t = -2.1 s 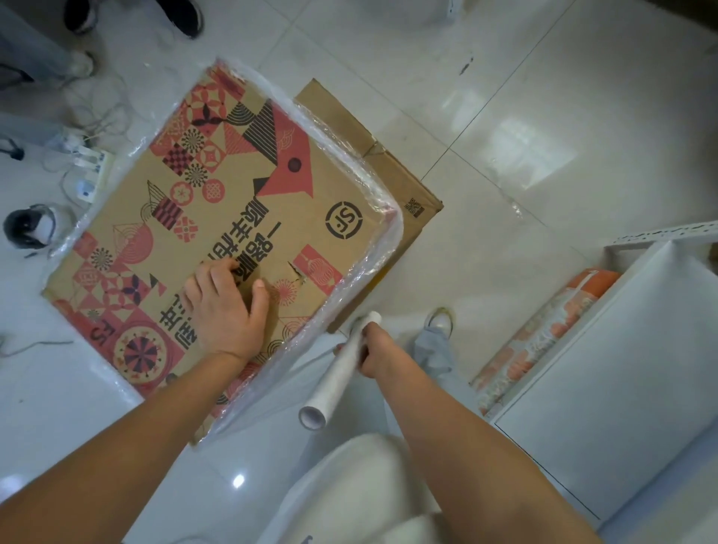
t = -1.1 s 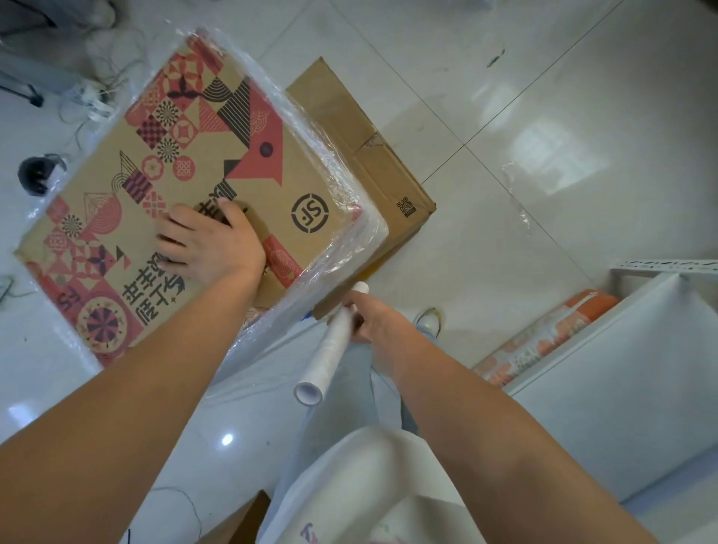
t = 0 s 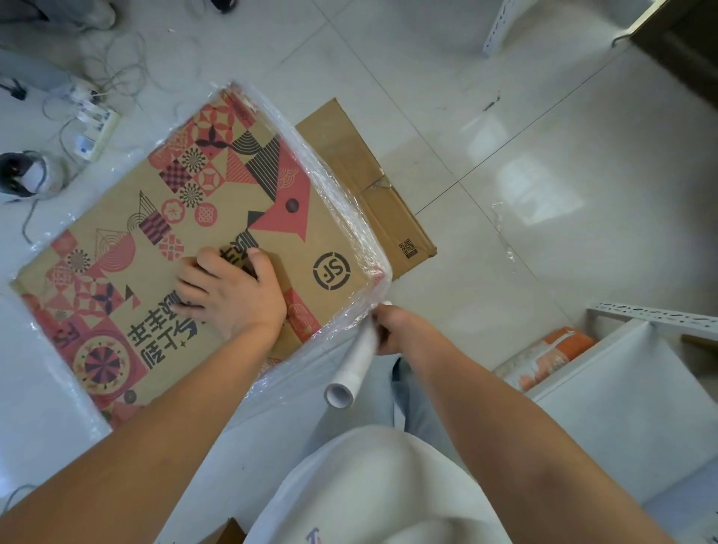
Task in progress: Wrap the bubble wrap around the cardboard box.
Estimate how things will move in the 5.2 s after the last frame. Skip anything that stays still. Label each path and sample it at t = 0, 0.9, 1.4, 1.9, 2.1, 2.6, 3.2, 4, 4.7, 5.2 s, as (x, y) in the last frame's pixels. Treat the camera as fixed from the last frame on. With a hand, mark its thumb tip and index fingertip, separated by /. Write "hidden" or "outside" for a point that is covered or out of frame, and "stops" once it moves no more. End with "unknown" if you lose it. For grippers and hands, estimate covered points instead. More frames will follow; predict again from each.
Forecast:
white roll of clear plastic wrap: (359, 357) (387, 358) (396, 358) (406, 339) (418, 332) (416, 314) (401, 286) (406, 257) (402, 245) (389, 234)
left hand: (249, 255)/(213, 261) (242, 256)/(206, 271) (240, 256)/(205, 267) (241, 256)/(207, 267) (241, 255)/(209, 267) (235, 260)/(206, 271) (234, 260)/(205, 270) (236, 257)/(209, 269) (239, 208)/(230, 244) (240, 211)/(230, 249)
right hand: (370, 313)/(365, 320) (375, 311)/(378, 320) (381, 316)/(392, 323) (388, 312)/(391, 312) (401, 303)/(396, 299) (406, 282)/(412, 288) (383, 256)/(396, 268) (387, 239)/(399, 261) (368, 227)/(382, 241) (373, 210)/(388, 226)

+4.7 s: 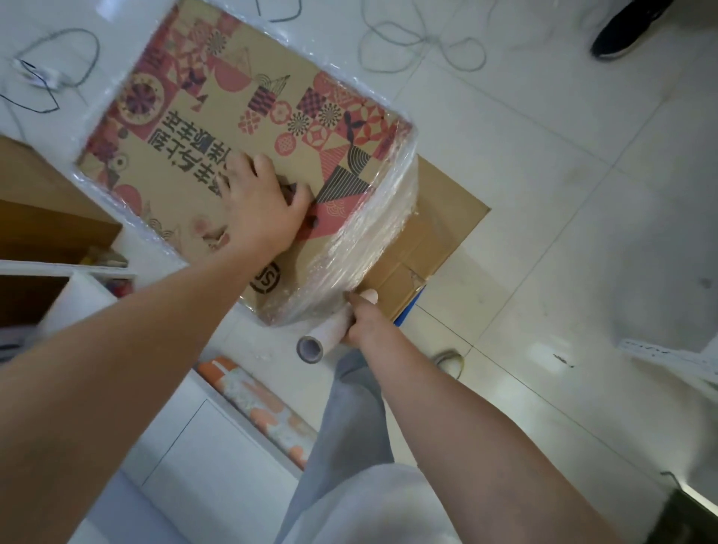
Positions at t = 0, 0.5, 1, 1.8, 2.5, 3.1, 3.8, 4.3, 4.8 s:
white roll of clear plastic wrap: (333, 328) (347, 310) (360, 312) (374, 307) (383, 299) (374, 277) (366, 279) (367, 274) (400, 278)
right hand: (339, 292)/(336, 307) (361, 290)/(360, 305) (363, 280)/(366, 295) (367, 273)/(369, 286) (384, 267)/(381, 274) (367, 246)/(374, 261) (369, 242)/(370, 253) (364, 244)/(354, 260) (379, 251)/(389, 272)

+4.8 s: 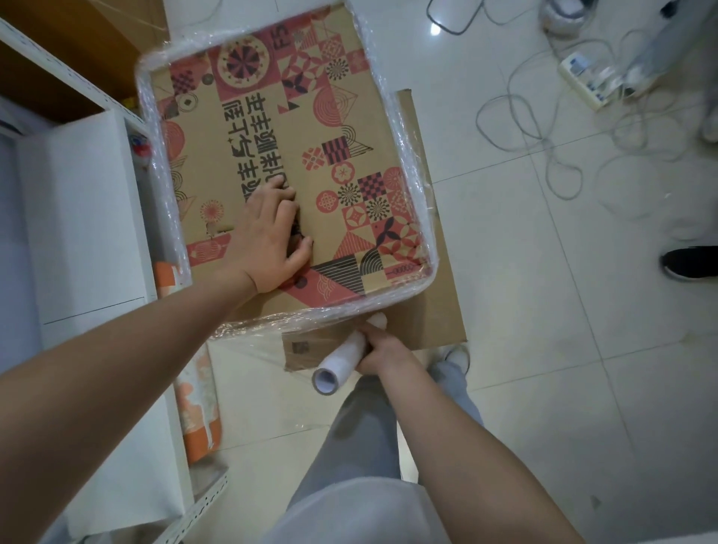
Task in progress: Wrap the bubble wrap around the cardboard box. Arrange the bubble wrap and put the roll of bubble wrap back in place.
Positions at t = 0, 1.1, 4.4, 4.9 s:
white roll of clear plastic wrap: (348, 354) (400, 350) (343, 230) (348, 230)
left hand: (309, 239)/(290, 214) (339, 200)/(295, 204) (333, 343)/(365, 325) (330, 322)/(366, 300)
right hand: (347, 323)/(346, 340) (396, 317)/(394, 331) (308, 231)/(304, 235) (306, 234)/(309, 230)

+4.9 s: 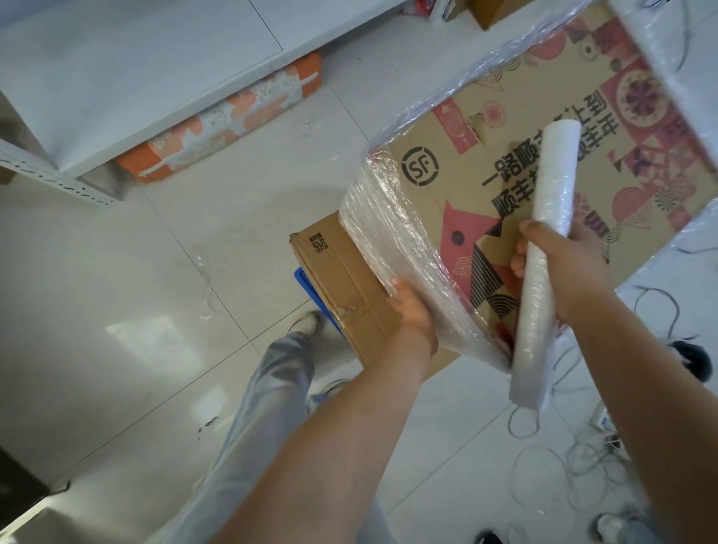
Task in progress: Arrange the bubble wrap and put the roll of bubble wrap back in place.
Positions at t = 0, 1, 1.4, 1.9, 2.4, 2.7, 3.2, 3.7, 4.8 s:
white roll of clear plastic wrap: (545, 265) (543, 269) (541, 271) (542, 271) (538, 266) (540, 267) (534, 271) (549, 263) (390, 314)
left hand: (386, 268)/(400, 293) (385, 244)/(392, 265) (350, 181)/(343, 197) (393, 71)/(397, 101) (477, 110)/(470, 66) (469, 128)/(467, 63) (494, 306)/(482, 248) (494, 282)/(485, 219) (275, 438)/(256, 421)
right hand: (523, 222)/(527, 224) (520, 221)/(527, 221) (524, 218)/(525, 219) (521, 222)/(525, 215) (517, 220)/(526, 208) (521, 217)/(536, 210) (530, 219)/(531, 223) (549, 207)/(559, 210) (373, 306)/(381, 279)

